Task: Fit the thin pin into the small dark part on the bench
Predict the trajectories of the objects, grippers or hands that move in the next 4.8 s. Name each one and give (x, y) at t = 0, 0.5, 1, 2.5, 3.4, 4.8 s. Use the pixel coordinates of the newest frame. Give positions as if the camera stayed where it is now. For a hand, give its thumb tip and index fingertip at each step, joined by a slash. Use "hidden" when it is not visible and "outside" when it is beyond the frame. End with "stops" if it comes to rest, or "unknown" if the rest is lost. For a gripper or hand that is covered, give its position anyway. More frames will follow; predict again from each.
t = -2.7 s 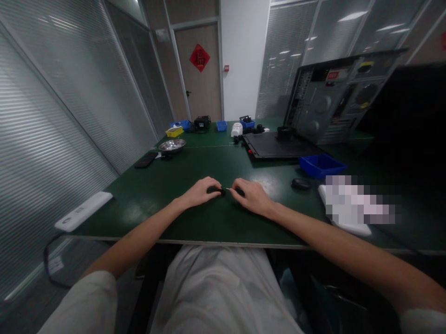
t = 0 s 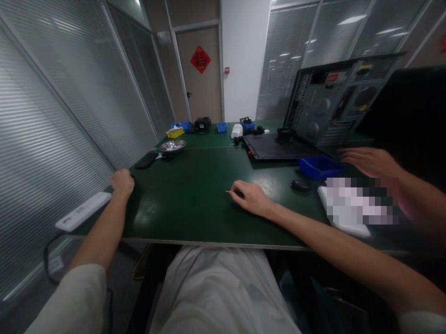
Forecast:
small dark part: hidden (190, 174) (224, 195) (225, 195) (222, 195) (134, 175)
left hand: (132, 176)/(129, 179) (187, 175)/(190, 174) (223, 196)/(222, 193) (224, 198)/(226, 196) (223, 190)/(226, 190) (134, 176)/(132, 174)

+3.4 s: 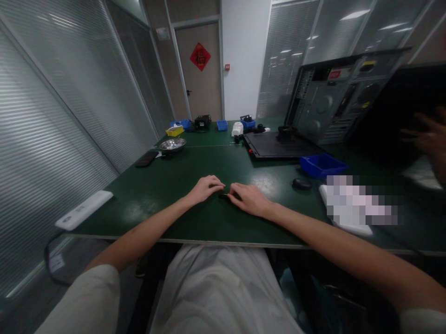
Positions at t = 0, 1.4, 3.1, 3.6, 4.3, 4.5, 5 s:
small dark part: (222, 194) (133, 174) (137, 173) (226, 193) stops
left hand: (223, 188)/(226, 189) (133, 174)/(131, 173) (139, 173)/(138, 173) (221, 194)/(223, 194) (224, 197)/(226, 190) (223, 196)/(226, 194) (224, 196)/(226, 194)

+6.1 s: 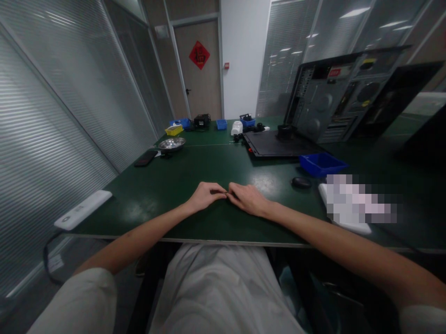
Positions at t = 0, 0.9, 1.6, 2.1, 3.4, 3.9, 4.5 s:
small dark part: (226, 194) (222, 192) (212, 186) (134, 174) hidden (126, 174) (151, 176)
left hand: (227, 197)/(228, 195) (221, 190)/(227, 190) (208, 186)/(212, 182) (134, 175)/(133, 172) (127, 176)/(124, 177) stops

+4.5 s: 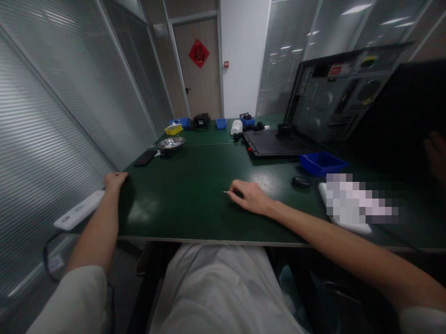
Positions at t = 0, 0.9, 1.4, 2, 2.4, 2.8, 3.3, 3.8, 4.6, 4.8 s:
small dark part: (151, 176) (198, 180) (223, 192) (225, 193) (224, 190) (225, 192) (226, 195) (227, 193) (226, 194) (222, 191)
left hand: (128, 175)/(126, 176) (198, 181)/(200, 178) (223, 187)/(228, 187) (223, 195)/(226, 192) (222, 192)/(225, 190) (223, 194)/(224, 192) (224, 197)/(226, 195) (225, 195)/(227, 193) (223, 196)/(227, 192) (222, 192)/(225, 189)

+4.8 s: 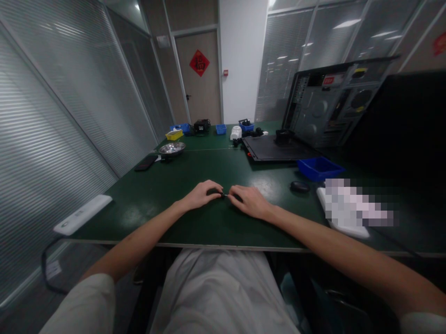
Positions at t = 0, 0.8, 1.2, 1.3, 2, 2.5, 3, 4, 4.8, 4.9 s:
small dark part: (222, 196) (132, 180) (129, 179) (129, 179) (130, 180) (130, 180) (131, 181) hidden (222, 195) (222, 194)
left hand: (222, 196)/(224, 193) (134, 180)/(134, 177) (129, 181)/(129, 178) (129, 181)/(129, 178) (128, 181)/(128, 179) (129, 181)/(127, 181) (132, 181)/(129, 180) unknown

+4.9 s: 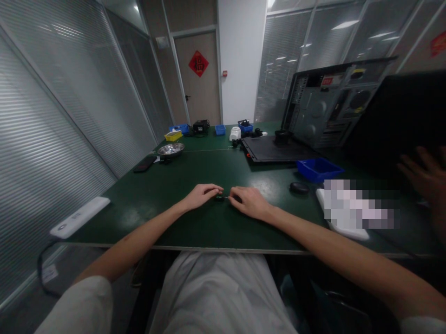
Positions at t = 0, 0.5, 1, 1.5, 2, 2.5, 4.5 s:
small dark part: (220, 197) (223, 200) (223, 201) (225, 201) (223, 198) (222, 197) (133, 180)
left hand: (219, 193)/(224, 191) (220, 201)/(224, 198) (221, 202)/(225, 200) (223, 203)/(225, 201) (221, 196)/(224, 195) (221, 196)/(225, 195) (133, 180)/(135, 179)

